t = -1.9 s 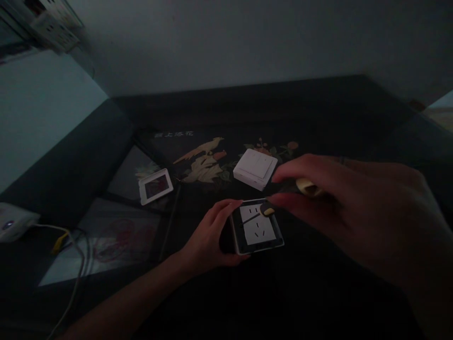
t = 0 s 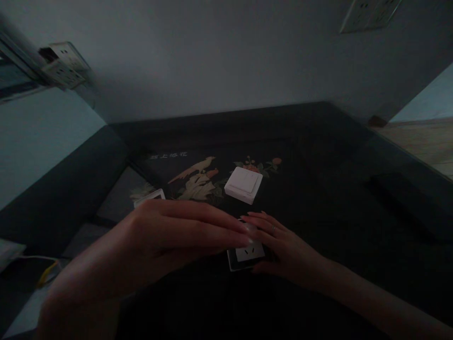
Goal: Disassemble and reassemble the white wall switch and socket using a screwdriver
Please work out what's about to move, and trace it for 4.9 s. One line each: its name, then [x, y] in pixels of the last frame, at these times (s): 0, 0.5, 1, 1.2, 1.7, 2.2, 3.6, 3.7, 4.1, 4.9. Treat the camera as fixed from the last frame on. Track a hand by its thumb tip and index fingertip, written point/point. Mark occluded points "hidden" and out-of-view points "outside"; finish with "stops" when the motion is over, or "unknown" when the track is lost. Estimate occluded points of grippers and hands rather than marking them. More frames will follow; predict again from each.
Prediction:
yellow and black screwdriver: [232, 214] [233, 214] [225, 228] [229, 219] [227, 214] [225, 215] [228, 216] [228, 216] [220, 216] [230, 218]
left hand: [219, 247]/[258, 246] [244, 221]/[257, 212] [235, 231]/[243, 221] [233, 224]/[243, 208] [234, 220]/[246, 204] [229, 220]/[239, 205] [233, 224]/[240, 204] [230, 223]/[240, 202] [232, 224]/[236, 205] [218, 222]/[240, 200]

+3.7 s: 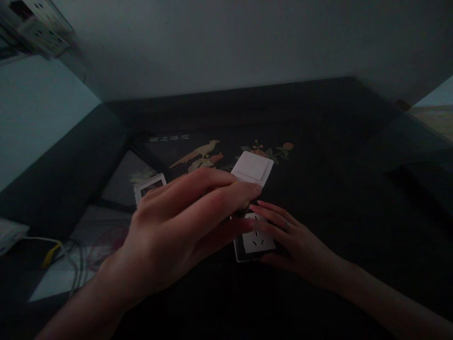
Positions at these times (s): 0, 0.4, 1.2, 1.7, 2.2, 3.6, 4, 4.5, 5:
yellow and black screwdriver: [241, 211] [230, 210] [245, 213] [241, 231] [237, 228] [236, 212] [243, 222] [238, 203] hidden
left hand: [242, 218]/[257, 194] [246, 220]/[251, 197] [227, 218]/[259, 191] [249, 236]/[266, 221] [253, 240]/[244, 216] [241, 221]/[253, 200] [242, 232]/[260, 205] [236, 231]/[265, 219] unknown

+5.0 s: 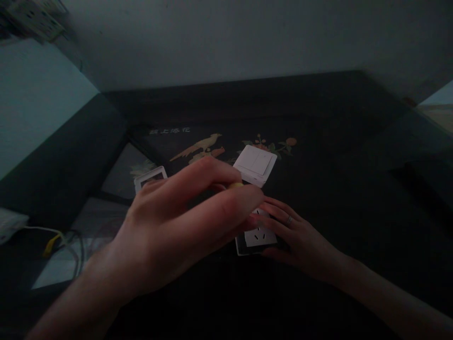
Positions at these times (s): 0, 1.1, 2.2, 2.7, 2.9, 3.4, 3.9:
yellow and black screwdriver: hidden [243, 183] hidden hidden [241, 198] hidden hidden

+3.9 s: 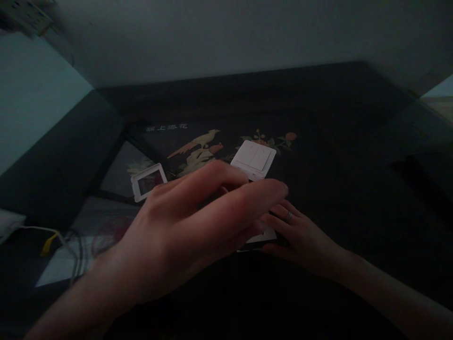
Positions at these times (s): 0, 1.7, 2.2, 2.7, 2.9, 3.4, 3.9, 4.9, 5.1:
yellow and black screwdriver: hidden hidden hidden [198, 211] [218, 213] hidden hidden [230, 223] [230, 223]
white socket module with dark rim: [263, 234] [258, 231] [256, 225] [250, 229] [248, 232] [246, 231] [247, 231] [262, 224] [263, 224]
white socket back box: [238, 247] [238, 247] [238, 247] [238, 247] [238, 247] [238, 247] [238, 247] [247, 249] [248, 251]
right hand: [261, 243]/[249, 216] [261, 241]/[249, 214] [261, 245]/[247, 215] [249, 224]/[243, 224] [249, 221]/[240, 225] [249, 222]/[235, 222] [249, 221]/[241, 224] [257, 240]/[245, 206] [259, 252]/[246, 207]

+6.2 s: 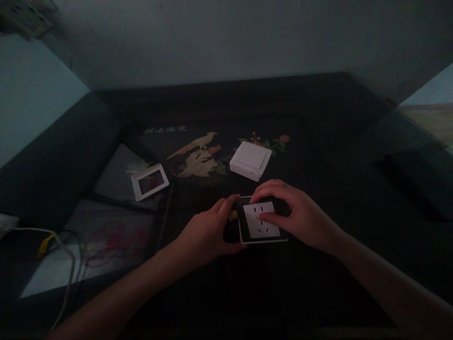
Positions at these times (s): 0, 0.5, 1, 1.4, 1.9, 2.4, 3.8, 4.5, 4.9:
yellow and black screwdriver: [232, 215] [232, 216] [223, 199] [219, 192] [198, 202] stops
white socket module with dark rim: [261, 220] [263, 216] [281, 205] [272, 212] [266, 215] [264, 214] [263, 217] [258, 231] [255, 230]
white socket back box: [250, 239] [257, 240] [263, 239] stops
left hand: [240, 244]/[240, 199] [242, 244]/[240, 197] [222, 207]/[232, 192] [219, 195]/[226, 186] [247, 217]/[252, 211] [247, 221]/[236, 201] [244, 223]/[248, 226] [183, 176]/[189, 176] [177, 179]/[182, 177]
right hand: [258, 212]/[251, 204] [261, 199]/[258, 196] [277, 187]/[281, 182] [269, 192]/[270, 184] [272, 196]/[273, 191] [272, 198]/[271, 200] [270, 200]/[269, 205] [259, 210]/[252, 194] [256, 206]/[250, 200]

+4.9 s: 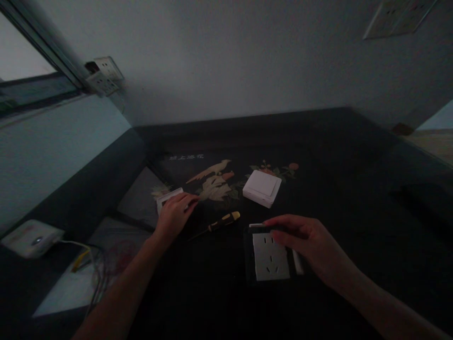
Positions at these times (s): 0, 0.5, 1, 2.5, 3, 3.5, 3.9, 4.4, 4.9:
yellow and black screwdriver: [214, 226] [214, 226] [214, 226] [214, 226] [214, 226] [214, 226] [217, 235] [231, 242] [301, 234]
white socket module with dark rim: [269, 257] [231, 249] [196, 242] [180, 240] [177, 236] [177, 233] [179, 228] [180, 228] hidden
white socket back box: [292, 253] [292, 253] [292, 253] [164, 192] [171, 189] [173, 188] stops
left hand: [196, 203]/[200, 201] [184, 215]/[200, 198] [200, 264]/[213, 220] [182, 245]/[183, 221] [179, 239]/[178, 220] [179, 237]/[178, 216] [176, 234]/[177, 218] [176, 234]/[176, 217] [228, 203]/[227, 179]
right hand: [269, 232]/[263, 226] [197, 231]/[185, 244] [220, 267]/[202, 261] [168, 196]/[169, 185] [173, 193]/[173, 183] unknown

